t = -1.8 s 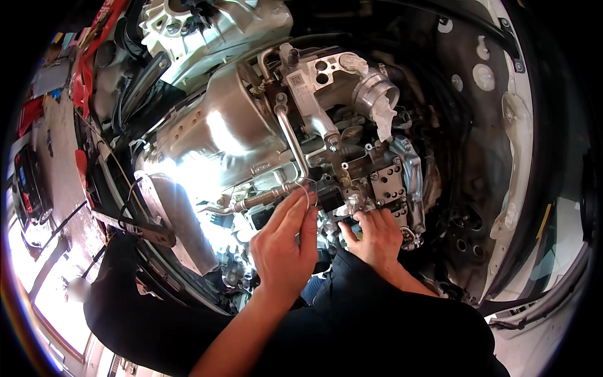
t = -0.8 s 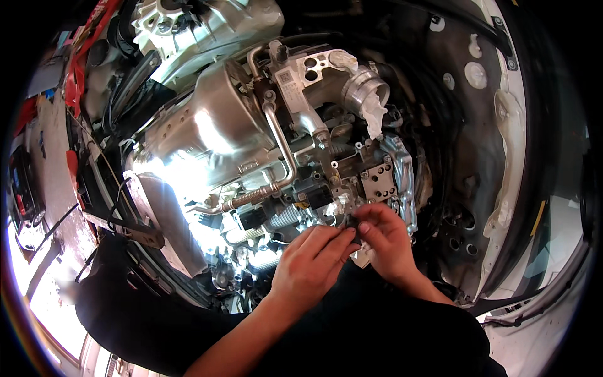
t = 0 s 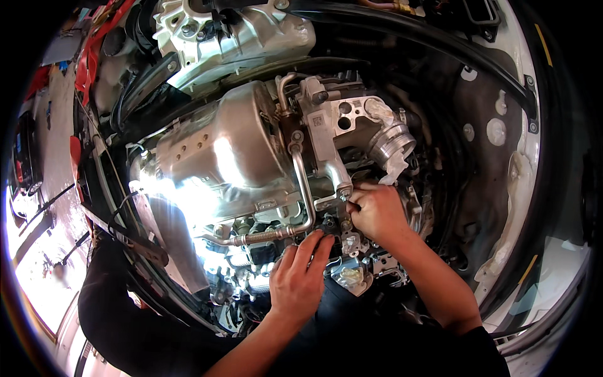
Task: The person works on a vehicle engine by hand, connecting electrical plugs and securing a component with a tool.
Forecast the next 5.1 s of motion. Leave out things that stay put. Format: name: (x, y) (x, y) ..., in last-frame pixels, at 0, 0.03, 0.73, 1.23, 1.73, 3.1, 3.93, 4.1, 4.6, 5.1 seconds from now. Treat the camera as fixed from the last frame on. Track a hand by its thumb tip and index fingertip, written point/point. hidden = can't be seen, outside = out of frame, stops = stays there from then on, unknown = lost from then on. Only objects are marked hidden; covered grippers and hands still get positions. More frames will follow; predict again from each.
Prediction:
left hand: (318, 261)/(327, 239) (318, 260)/(327, 239) (332, 257)/(316, 232) (344, 246)/(323, 209) (342, 248)/(310, 212) (328, 256)/(313, 224) (328, 258)/(310, 215) (329, 256)/(307, 212) (327, 258)/(303, 213) (324, 252)/(301, 212)
right hand: (347, 202)/(351, 198) (346, 203)/(351, 200) (345, 204)/(349, 205) (343, 207)/(348, 205) (358, 216)/(345, 213) (356, 224)/(344, 223) (353, 228)/(333, 225) (356, 227)/(333, 223) (362, 224)/(341, 220) (362, 227)/(357, 230)

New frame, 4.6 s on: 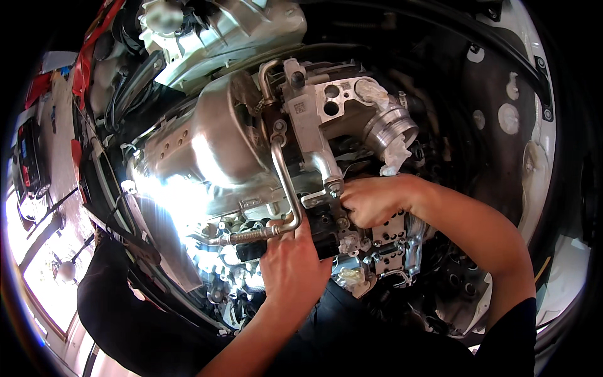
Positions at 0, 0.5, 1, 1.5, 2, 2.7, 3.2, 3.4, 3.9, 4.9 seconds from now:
left hand: (325, 258)/(298, 209) (321, 251)/(296, 208) (325, 252)/(298, 205) (308, 259)/(308, 221) (318, 253)/(312, 236) (308, 262)/(320, 233) (312, 255)/(324, 229) (312, 255)/(322, 229) (315, 257)/(325, 228) (344, 244)/(316, 219)
right hand: (364, 221)/(342, 217) (363, 225)/(357, 228) (348, 222)/(333, 217) (360, 221)/(352, 219) (354, 223)/(344, 220) (354, 221)/(333, 219) (353, 226)/(340, 220) (352, 224)/(329, 218) (360, 215)/(318, 209) (355, 225)/(344, 223)

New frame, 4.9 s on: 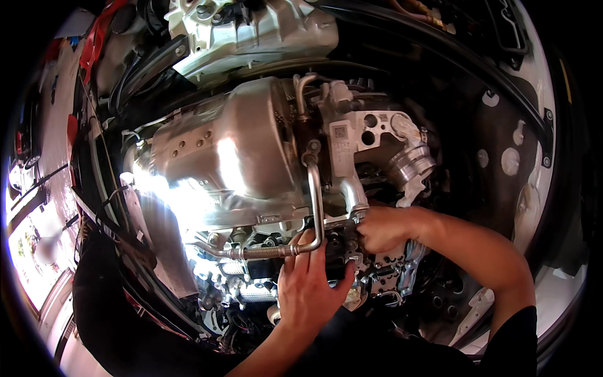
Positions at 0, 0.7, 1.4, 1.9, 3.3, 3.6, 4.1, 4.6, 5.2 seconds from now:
black ignition coil with yellow label: (334, 264) (334, 264) (334, 264) (334, 264) (334, 260) (333, 261) (336, 261) (336, 259) (332, 250)
left hand: (347, 263)/(324, 238) (344, 260)/(316, 234) (350, 262)/(320, 242) (347, 261)/(322, 232) (315, 279)/(322, 255) (316, 278)/(326, 251) (326, 277)/(333, 249) (355, 283)/(306, 265) (342, 248)/(340, 258)
right hand: (358, 245)/(346, 242) (365, 242)/(353, 240) (355, 234)/(339, 233) (351, 241)/(333, 237) (346, 255)/(339, 241) (348, 256)/(341, 242) (352, 254)/(336, 238) (358, 252)/(336, 222) (362, 251)/(346, 209)

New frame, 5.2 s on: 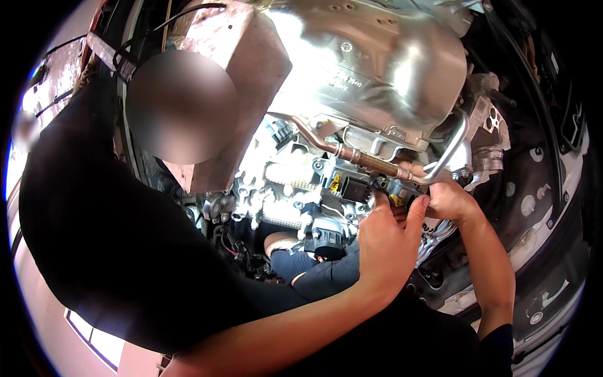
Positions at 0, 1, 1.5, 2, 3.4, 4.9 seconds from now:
left hand: (423, 197)/(402, 207) (420, 203)/(398, 217) (419, 202)/(397, 213) (416, 203)/(397, 217) (416, 203)/(394, 216) (425, 196)/(402, 188)
right hand: (406, 210)/(402, 165) (414, 208)/(403, 164) (419, 204)/(410, 160) (417, 202)/(403, 159) (414, 204)/(397, 166) (413, 205)/(400, 159)

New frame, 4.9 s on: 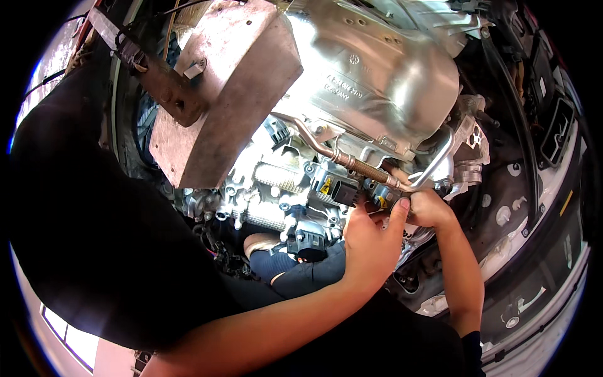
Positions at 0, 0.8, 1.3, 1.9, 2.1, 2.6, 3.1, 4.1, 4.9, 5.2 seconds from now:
black ignition coil with yellow label: (387, 198) (398, 194) (404, 195) (405, 196) (404, 197) (402, 196) (394, 196) (392, 200) (382, 200) (377, 199)
left hand: (407, 204)/(384, 196) (412, 213)/(371, 187) (405, 215)/(371, 187) (408, 220)/(377, 190) (402, 216)/(375, 185) (404, 219)/(382, 189) (410, 192)/(382, 190) (410, 205)/(378, 193) (402, 193)/(374, 191) (398, 197)/(368, 188)
right hand: (393, 213)/(382, 169) (387, 215)/(387, 175) (389, 214)/(389, 172) (387, 212)/(389, 172) (390, 211)/(388, 174) (387, 213)/(388, 174) (384, 208)/(382, 171) (381, 221)/(374, 180) (379, 213)/(368, 180) (376, 210)/(377, 197)

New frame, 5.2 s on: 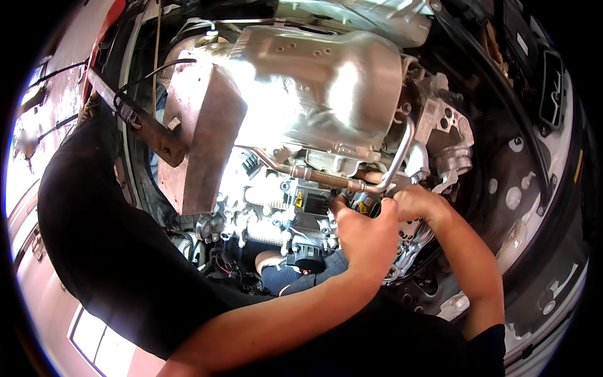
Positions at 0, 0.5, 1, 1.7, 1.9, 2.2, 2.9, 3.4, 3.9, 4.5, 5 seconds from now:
black ignition coil with yellow label: (364, 203) (355, 205) (351, 214) (358, 211) (357, 208) (359, 209) (353, 219) (342, 218) (345, 215) (354, 217) (348, 215)
left hand: (384, 198)/(356, 193) (377, 205)/(357, 199) (366, 217)/(351, 204) (376, 214)/(354, 201) (382, 207)/(361, 197) (380, 207)/(354, 202) (367, 229)/(346, 206) (357, 226)/(343, 206) (362, 220)/(348, 205) (376, 218)/(356, 203) (365, 216)/(354, 204)
right hand: (376, 215)/(378, 202) (371, 216)/(362, 186) (371, 215)/(359, 178) (383, 198)/(374, 175) (374, 187)/(370, 175) (373, 185)/(371, 175) (372, 185)/(370, 177) (371, 179)/(368, 169) (373, 183)/(373, 176) (393, 196)/(396, 191) (383, 242)/(390, 236)

